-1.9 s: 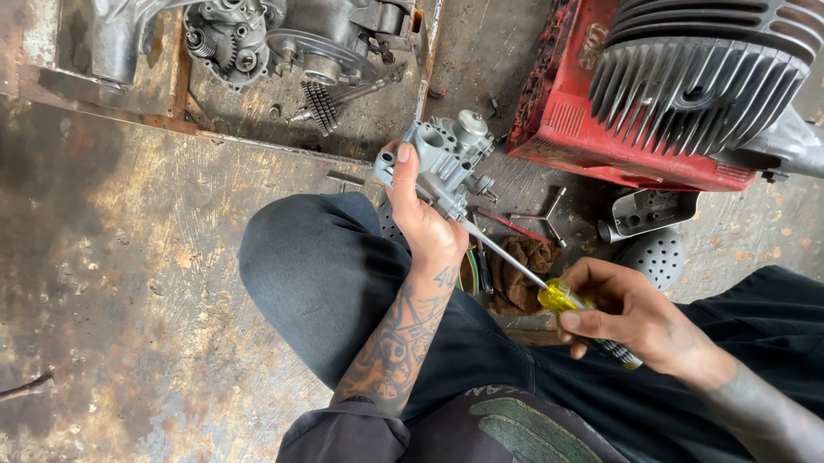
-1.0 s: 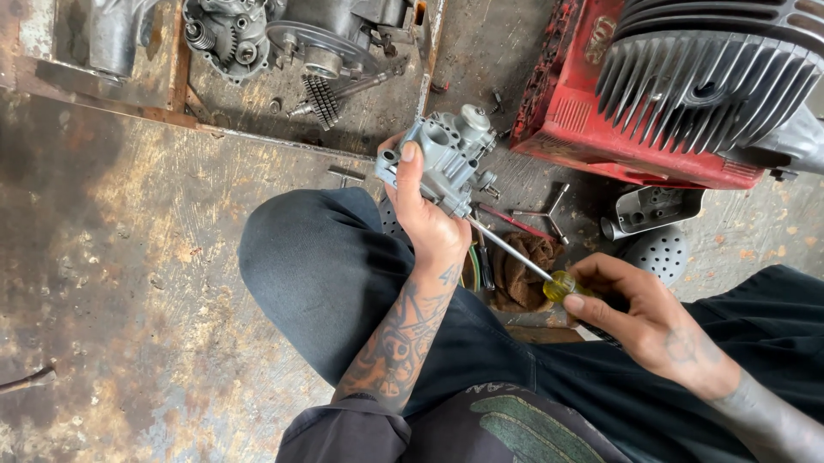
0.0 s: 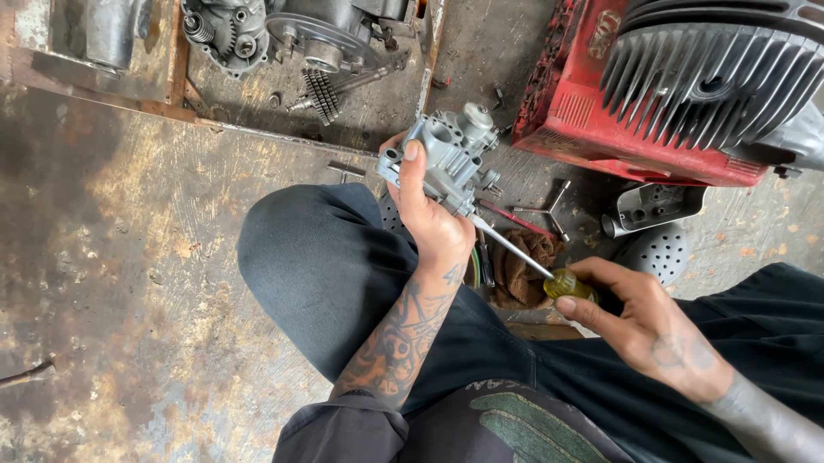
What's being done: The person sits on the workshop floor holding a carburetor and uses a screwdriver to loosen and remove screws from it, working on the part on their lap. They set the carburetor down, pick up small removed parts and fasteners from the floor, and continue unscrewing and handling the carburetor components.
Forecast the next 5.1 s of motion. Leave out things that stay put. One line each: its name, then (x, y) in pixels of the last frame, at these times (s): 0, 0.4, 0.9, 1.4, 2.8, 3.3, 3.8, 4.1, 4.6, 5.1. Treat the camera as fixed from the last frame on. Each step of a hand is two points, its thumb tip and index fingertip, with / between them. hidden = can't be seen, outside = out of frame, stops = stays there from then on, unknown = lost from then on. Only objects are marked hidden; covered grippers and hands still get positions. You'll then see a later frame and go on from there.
yellow and black screwdriver: (560, 284) (561, 303) (564, 279) (558, 291) (559, 293) (555, 281) (558, 282) (562, 275) (554, 288) (555, 301)
right hand: (563, 304)/(558, 295) (574, 310)/(557, 319) (566, 291)/(567, 278) (559, 314)/(566, 310) (561, 328)/(556, 310) (562, 294)/(554, 296) (556, 302)/(553, 304) (561, 293)/(560, 285) (559, 306)/(554, 306) (578, 281)/(547, 326)

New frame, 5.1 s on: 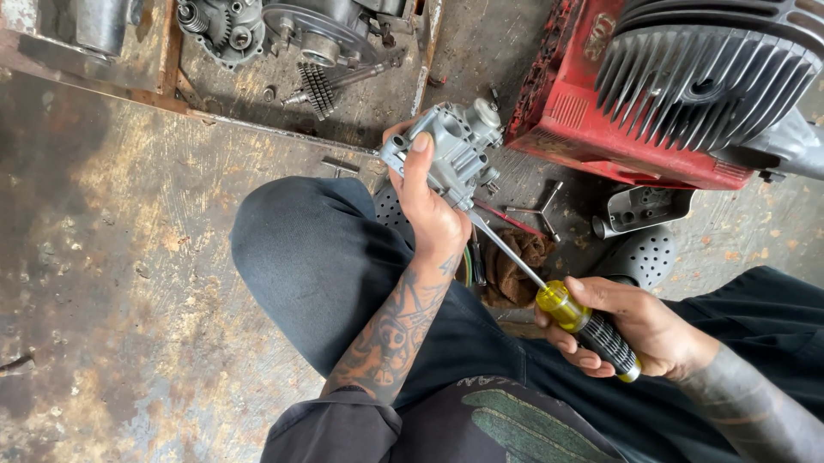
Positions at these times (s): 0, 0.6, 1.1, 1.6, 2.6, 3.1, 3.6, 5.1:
silver carburetor: (448, 150) (443, 147) (441, 143) (448, 146) (444, 146) (437, 141) (437, 141) (420, 143)
yellow and black screwdriver: (552, 297) (544, 281) (545, 279) (549, 293) (547, 293) (546, 274) (550, 275) (563, 261)
left hand: (419, 146)/(424, 125) (415, 145)/(420, 123) (410, 144)/(417, 122) (418, 142)/(425, 120) (408, 145)/(420, 128) (396, 141)/(404, 127) (398, 142)/(409, 120) (366, 135)/(389, 118)
right hand: (575, 278)/(544, 322) (551, 290)/(548, 306) (542, 303)/(551, 286) (565, 285)/(545, 314) (561, 284)/(542, 315) (546, 300)/(551, 264) (555, 298)/(550, 268) (572, 292)/(574, 235)

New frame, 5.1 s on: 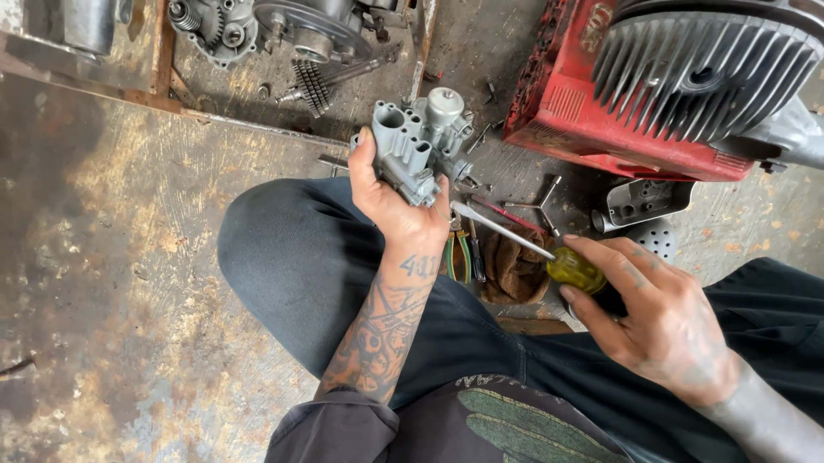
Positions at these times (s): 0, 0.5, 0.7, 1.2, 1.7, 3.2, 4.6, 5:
silver carburetor: (416, 145) (430, 145) (427, 143) (429, 145) (426, 142) (432, 142) stops
yellow and black screwdriver: (561, 264) (546, 268) (546, 268) (544, 271) (544, 270) (548, 267) (553, 258) (547, 270)
left hand: (361, 138)/(385, 121) (368, 137)/(399, 118) (361, 135)/(401, 119) (364, 140)/(393, 123) (361, 135)/(386, 123) (378, 139)/(395, 124) (386, 137)/(406, 123) (384, 139)/(413, 123)
right hand: (571, 295)/(572, 237) (554, 298)/(561, 236) (553, 299)/(559, 236) (552, 306)/(550, 247) (552, 305)/(551, 246) (556, 294)/(550, 254) (557, 285)/(565, 231) (556, 294)/(549, 258)

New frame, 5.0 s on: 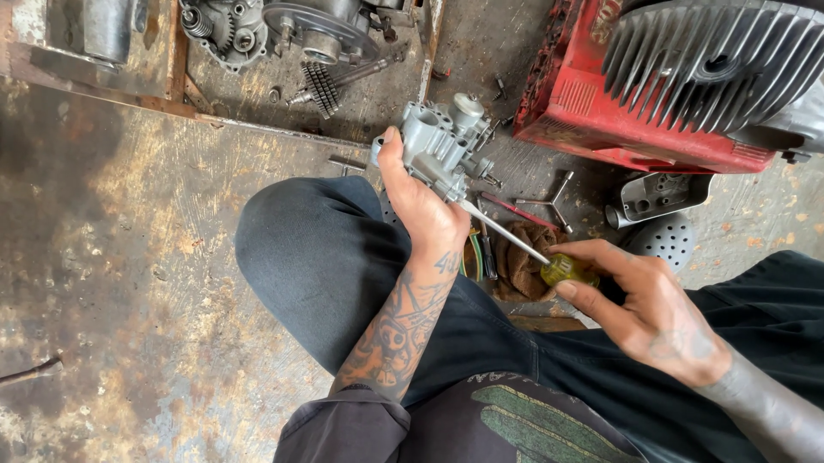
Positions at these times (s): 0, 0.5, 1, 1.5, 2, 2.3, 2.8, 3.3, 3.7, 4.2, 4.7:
silver carburetor: (439, 145) (437, 146) (436, 150) (442, 151) (441, 149) (373, 145) (353, 204) (371, 219) (417, 200) (446, 205) (418, 192)
yellow and black screwdriver: (556, 269) (552, 278) (558, 263) (559, 272) (553, 267) (581, 237) (511, 179) (507, 187) stops
left hand: (388, 141)/(417, 124) (386, 143)/(412, 127) (388, 150)/(406, 135) (394, 149)/(410, 134) (392, 137)/(412, 130) (320, 134)/(344, 122) (308, 188)/(326, 176) (320, 201)/(349, 189) (352, 161)/(425, 152) (370, 155)/(444, 152) (353, 158)/(415, 122)
right hand: (565, 293)/(557, 256) (572, 285)/(543, 276) (570, 282)/(580, 256) (567, 290)/(581, 268) (564, 281)/(560, 276) (577, 252)/(596, 245) (509, 190)/(515, 169) (499, 198)/(511, 178) (469, 147)/(453, 130) (451, 273)/(445, 154) (451, 273)/(452, 144)

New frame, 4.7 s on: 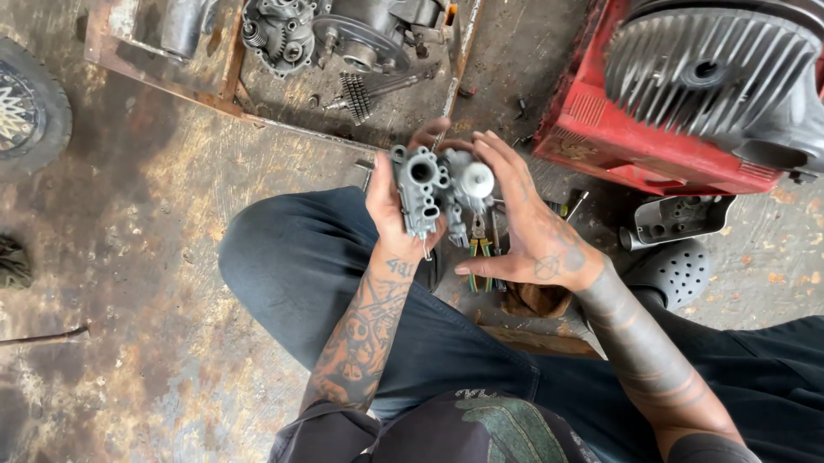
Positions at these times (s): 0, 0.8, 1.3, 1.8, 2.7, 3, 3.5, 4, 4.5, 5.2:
silver carburetor: (438, 190) (414, 184) (425, 207) (482, 184) (400, 217) (382, 200) (370, 182) (347, 189) (348, 179) (354, 172)
yellow and black screwdriver: (551, 207) (551, 207) (551, 207) (551, 207) (551, 207) (551, 207) (551, 207) (551, 207) (551, 207) (514, 155)
left hand: (379, 151)/(442, 122) (348, 173)/(393, 138) (349, 201)/(395, 160) (409, 184)/(442, 148) (391, 217)/(405, 184) (361, 202)/(386, 186) (333, 181)/(374, 155) (309, 181)/(349, 161) (316, 168)/(353, 162) (313, 162)/(354, 143)
right hand: (462, 274)/(476, 146) (451, 228)/(461, 209) (460, 242)/(473, 215) (529, 230)/(550, 220) (414, 225)/(419, 201) (391, 214)/(399, 179) (504, 180)/(505, 186) (509, 183)/(510, 165) (500, 155)/(504, 133) (549, 210)/(550, 183)

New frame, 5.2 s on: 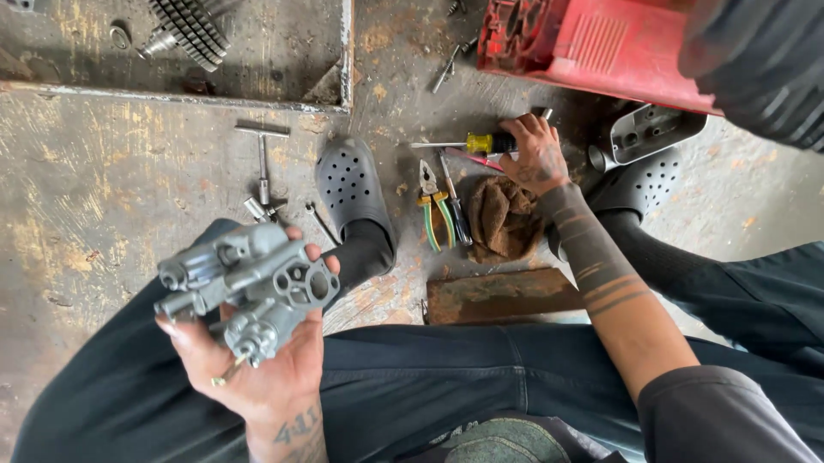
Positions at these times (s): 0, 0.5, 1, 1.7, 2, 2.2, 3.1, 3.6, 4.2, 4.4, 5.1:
silver carburetor: (251, 289) (263, 282) (307, 277) (387, 260) (400, 276) (409, 293) (432, 298) (429, 301) (424, 314) stops
yellow and black screwdriver: (475, 143) (481, 146) (475, 154) (461, 247) (461, 247) (461, 247) hidden hidden hidden hidden hidden
small metal carburetor fitting: hidden hidden hidden (441, 148) (501, 314) (484, 358) (463, 369) (457, 378) (455, 385) (454, 388) (481, 336)
left hand: (168, 313)/(231, 232) (186, 309)/(239, 224) (248, 295)/(296, 220) (393, 285)/(367, 216) (406, 303)/(378, 229) (416, 327)/(390, 230) (455, 347)/(420, 238) (454, 345)/(405, 236) (455, 353)/(403, 252) (460, 361)/(395, 253) (468, 350)/(393, 262)
right hand: (507, 159)/(504, 124) (512, 148)/(503, 124) (478, 135)/(492, 120) (432, 158)/(433, 143) (514, 328)/(515, 298) (486, 379)/(490, 342) (466, 381)/(489, 362) (461, 391)/(486, 375) (460, 394)/(481, 385) (453, 393)/(467, 385) (503, 348)/(504, 348)

